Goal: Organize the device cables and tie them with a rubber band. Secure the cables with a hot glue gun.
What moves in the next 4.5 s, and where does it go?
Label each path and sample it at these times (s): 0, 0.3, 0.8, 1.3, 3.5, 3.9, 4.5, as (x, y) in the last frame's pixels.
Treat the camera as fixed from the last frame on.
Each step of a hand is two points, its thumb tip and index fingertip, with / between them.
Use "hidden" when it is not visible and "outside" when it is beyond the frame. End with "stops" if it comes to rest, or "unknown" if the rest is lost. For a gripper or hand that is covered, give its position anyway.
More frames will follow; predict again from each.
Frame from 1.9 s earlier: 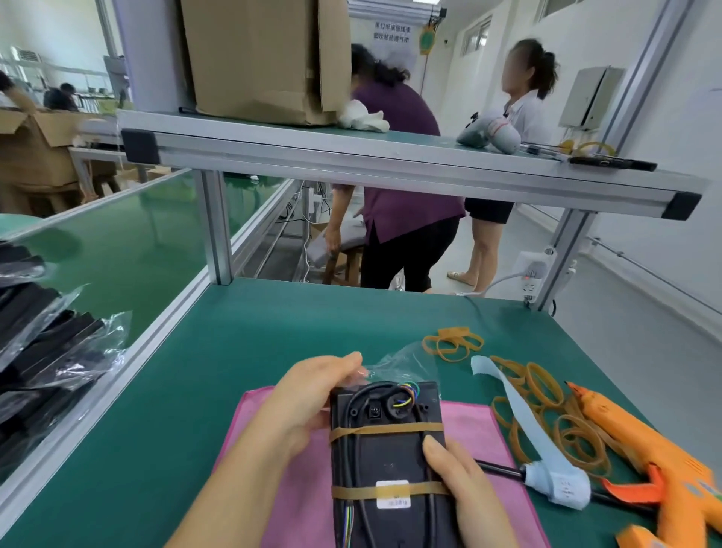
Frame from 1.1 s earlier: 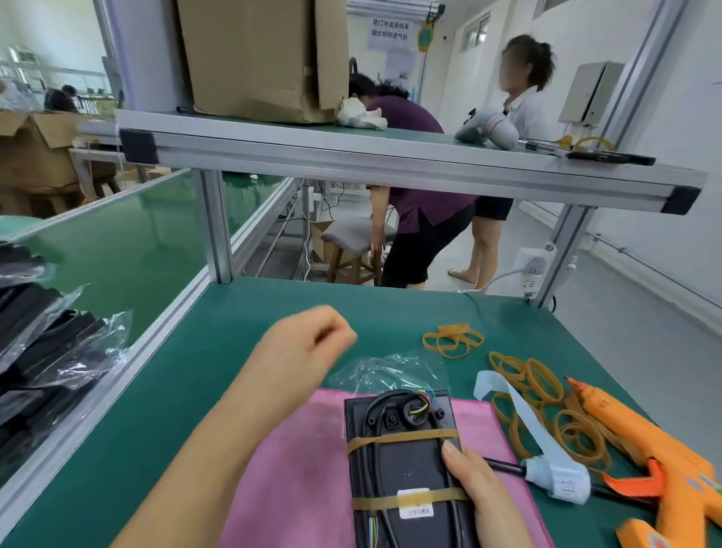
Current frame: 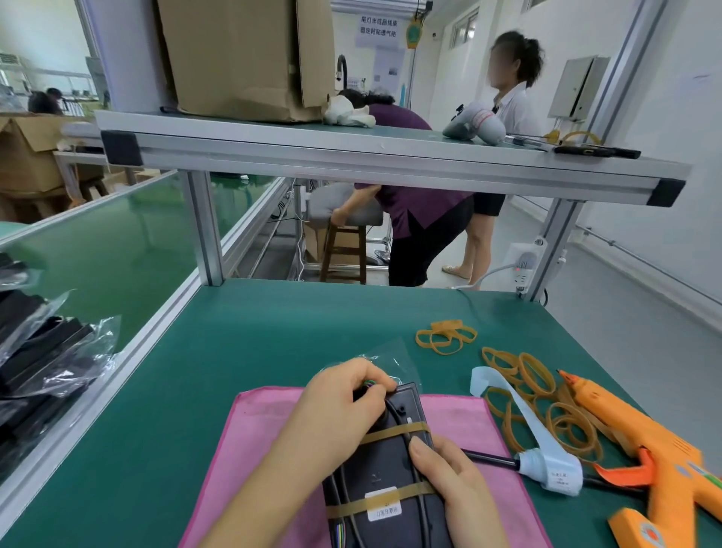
black device with rubber-banded cable: (381, 486) (375, 493) (383, 483) (389, 429) hidden (367, 455) (367, 461)
orange hot glue gun: (657, 445) (657, 445) (657, 445) (657, 445) (657, 445) (657, 445) (684, 465)
left hand: (378, 383)/(396, 383) (370, 383)/(395, 368) (330, 358)/(353, 354) (316, 402)/(359, 427) unknown
right hand: (403, 450)/(394, 439) (395, 456)/(388, 447) (410, 445)/(400, 455) (423, 401)/(389, 400) unknown

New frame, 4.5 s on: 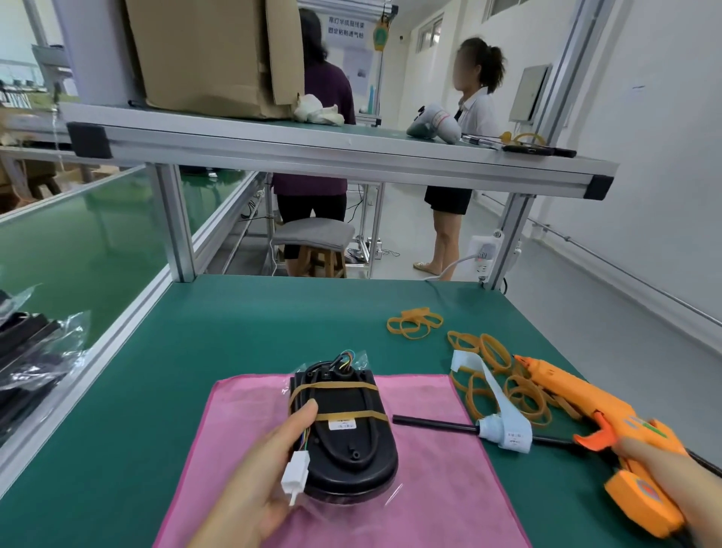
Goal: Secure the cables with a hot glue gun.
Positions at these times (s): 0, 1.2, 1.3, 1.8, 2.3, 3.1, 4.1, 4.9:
black device with rubber-banded cable: (343, 429) (350, 421) (349, 427) (356, 439) stops
orange hot glue gun: (611, 416) (510, 372) (506, 384) (502, 413) (489, 414) (489, 407) stops
left hand: (325, 407)/(346, 420) (333, 398)/(348, 401) (332, 404)/(350, 404) (341, 418)/(342, 413) stops
right hand: (535, 397)/(533, 376) (485, 453)/(470, 418) (496, 463)/(475, 422) (479, 493)/(468, 454) (455, 486)/(455, 456) (460, 477)/(463, 445) stops

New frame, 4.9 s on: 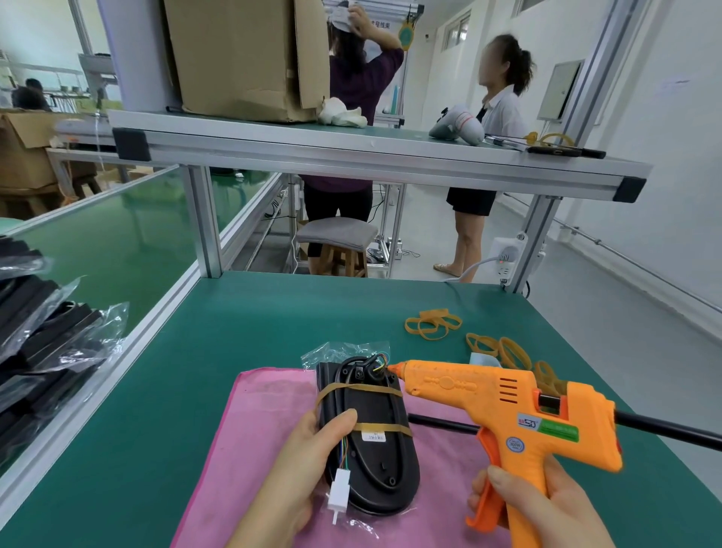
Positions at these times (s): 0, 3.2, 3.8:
black device with rubber-banded cable: (371, 435) (373, 417) (369, 413)
orange hot glue gun: (507, 409) (628, 413) (616, 397)
left hand: (357, 417)/(362, 409) (356, 396)/(369, 405) (352, 388)/(367, 397)
right hand: (477, 476)/(481, 446) (616, 454)/(634, 460) (590, 432)/(617, 421)

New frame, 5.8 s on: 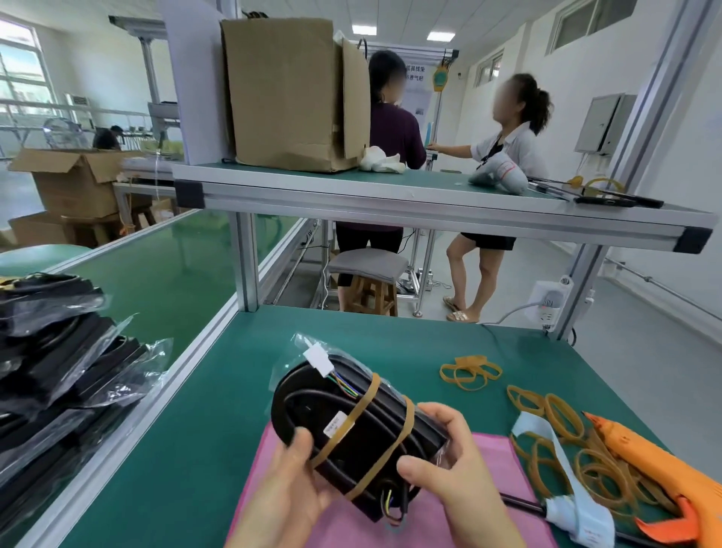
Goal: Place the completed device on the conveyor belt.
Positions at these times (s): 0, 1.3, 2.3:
black device with rubber-banded cable: (355, 432) (389, 464) (357, 406)
left hand: (312, 429)/(337, 408) (380, 439)/(367, 396) (326, 442)/(327, 423)
right hand: (395, 492)/(408, 417) (408, 415)/(388, 434) (387, 405)/(373, 400)

